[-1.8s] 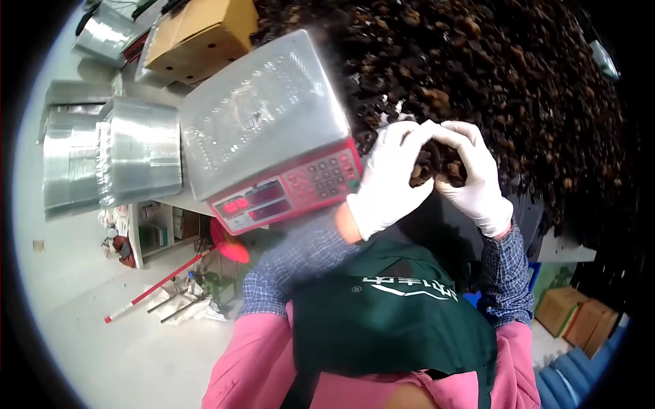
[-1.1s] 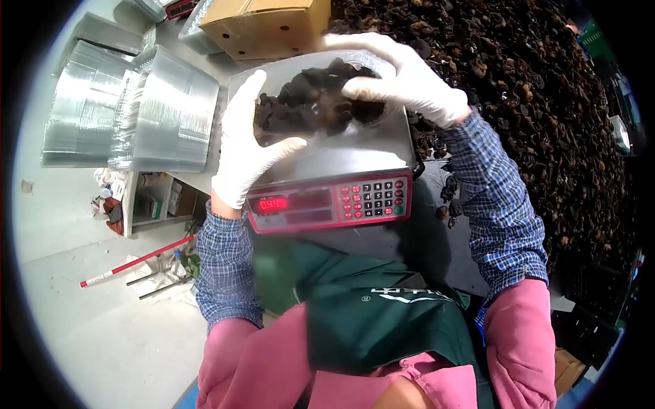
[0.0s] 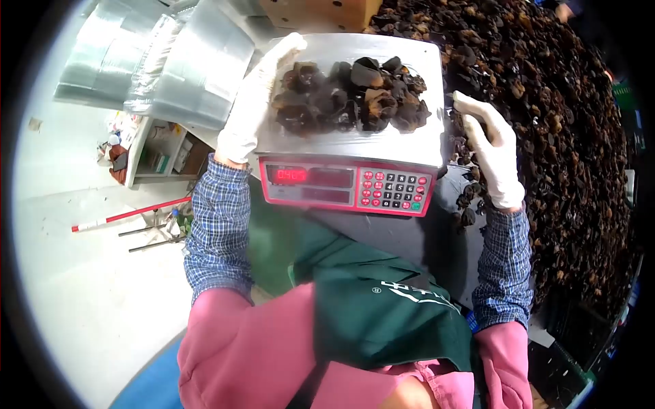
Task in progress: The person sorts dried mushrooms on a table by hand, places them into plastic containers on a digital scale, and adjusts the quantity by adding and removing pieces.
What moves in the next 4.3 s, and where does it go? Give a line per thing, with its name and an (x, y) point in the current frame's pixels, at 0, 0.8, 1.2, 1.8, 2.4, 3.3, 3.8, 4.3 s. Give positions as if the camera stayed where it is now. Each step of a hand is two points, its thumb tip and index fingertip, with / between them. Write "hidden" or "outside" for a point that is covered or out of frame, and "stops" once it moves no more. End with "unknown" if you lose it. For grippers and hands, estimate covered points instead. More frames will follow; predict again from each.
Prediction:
few dark mushroom pieces: hidden hidden (476, 185) (477, 154) hidden hidden hidden hidden
left hand: (271, 59)/(297, 42) (257, 120)/(261, 106) (277, 101)/(274, 89) (274, 125)/(273, 103) (253, 135)/(250, 113) (257, 120)/(251, 103) (307, 126)/(303, 109) (300, 108)/(295, 97)
right hand: (466, 119)/(459, 99) (483, 144)/(477, 131) (491, 194)/(490, 183) (462, 158)/(470, 135) (454, 87)/(452, 76) (439, 114)/(436, 121) (455, 122)/(452, 116) (481, 137)/(475, 129)

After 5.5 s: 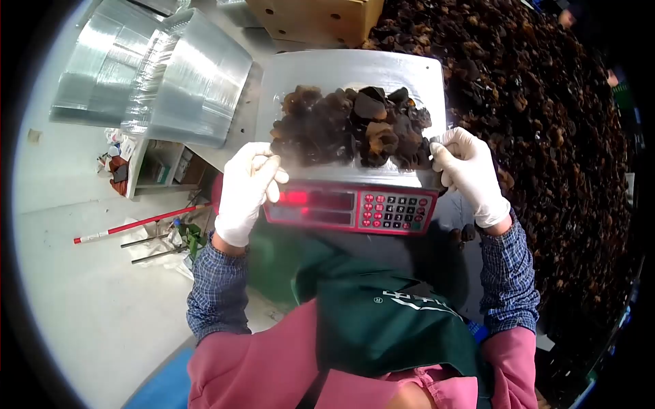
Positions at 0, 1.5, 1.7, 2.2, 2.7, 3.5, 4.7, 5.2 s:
left hand: (275, 158)/(277, 151) (146, 84)/(143, 95) (147, 80)/(143, 92) (149, 78)/(142, 91) (142, 81)/(141, 89) (312, 166)/(328, 160) (469, 239)/(488, 216) (461, 252)/(470, 252)
right hand: (433, 146)/(436, 152) (571, 241)/(568, 226) (542, 275)/(540, 261) (505, 262)/(509, 251) (485, 304)/(493, 293) (452, 241)/(456, 225) (511, 251)/(522, 241) (498, 268)/(510, 256)

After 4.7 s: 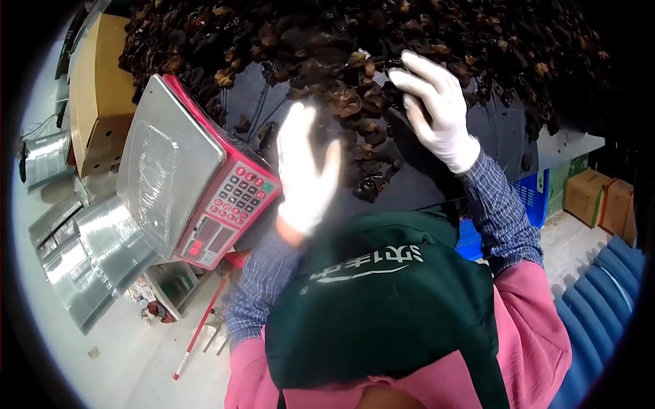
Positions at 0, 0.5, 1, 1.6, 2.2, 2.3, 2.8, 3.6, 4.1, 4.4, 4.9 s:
bunch of dark mushrooms: (363, 143) (363, 143) (363, 143) (358, 174) (364, 163) (361, 162) (369, 152) (351, 144) (140, 191) (142, 187) (163, 170)
left hand: (331, 141)/(310, 107) (341, 160)/(346, 153) (285, 188)/(285, 172) (366, 206)/(309, 157) (374, 203)/(318, 146) (372, 202)/(316, 146) (373, 208)/(320, 148) (349, 154)/(332, 107) (147, 203)/(109, 185) (149, 216)/(114, 207) (145, 223)/(125, 218)
right hand: (406, 98)/(396, 76) (414, 128)/(410, 104) (467, 174)/(462, 153) (377, 186)/(365, 146) (395, 192)/(375, 156) (401, 158)/(387, 118) (409, 198)/(408, 135) (361, 148)/(340, 122) (149, 191)/(118, 189) (129, 196)/(101, 172) (182, 175)/(153, 180)

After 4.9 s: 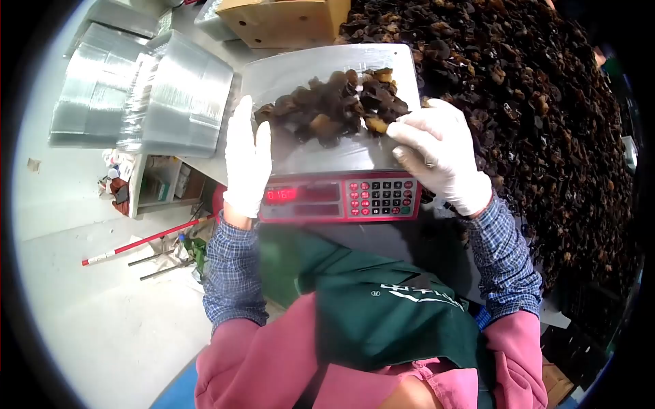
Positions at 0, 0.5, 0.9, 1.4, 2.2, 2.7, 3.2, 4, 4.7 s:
light brown mushroom piece: (383, 75) (383, 75) (436, 58) (533, 203) (527, 181) hidden hidden hidden hidden
dark mushroom scraps: hidden hidden hidden hidden hidden hidden hidden (482, 258) (524, 296)
left hand: (265, 125)/(247, 98) (268, 119)/(252, 89) (271, 122)/(248, 86) (248, 130)/(225, 100) (234, 148)/(208, 120) (259, 129)/(240, 97) (419, 239)/(432, 219) (426, 241)/(441, 224) (443, 242)/(451, 227)
right hand: (400, 150)/(393, 129) (424, 140)/(409, 123) (449, 71)/(448, 68) (553, 187)/(533, 170) (513, 176)/(513, 171) (521, 284)/(524, 287) (461, 232)/(469, 220) (477, 254)/(485, 248) (533, 294)/(527, 283)

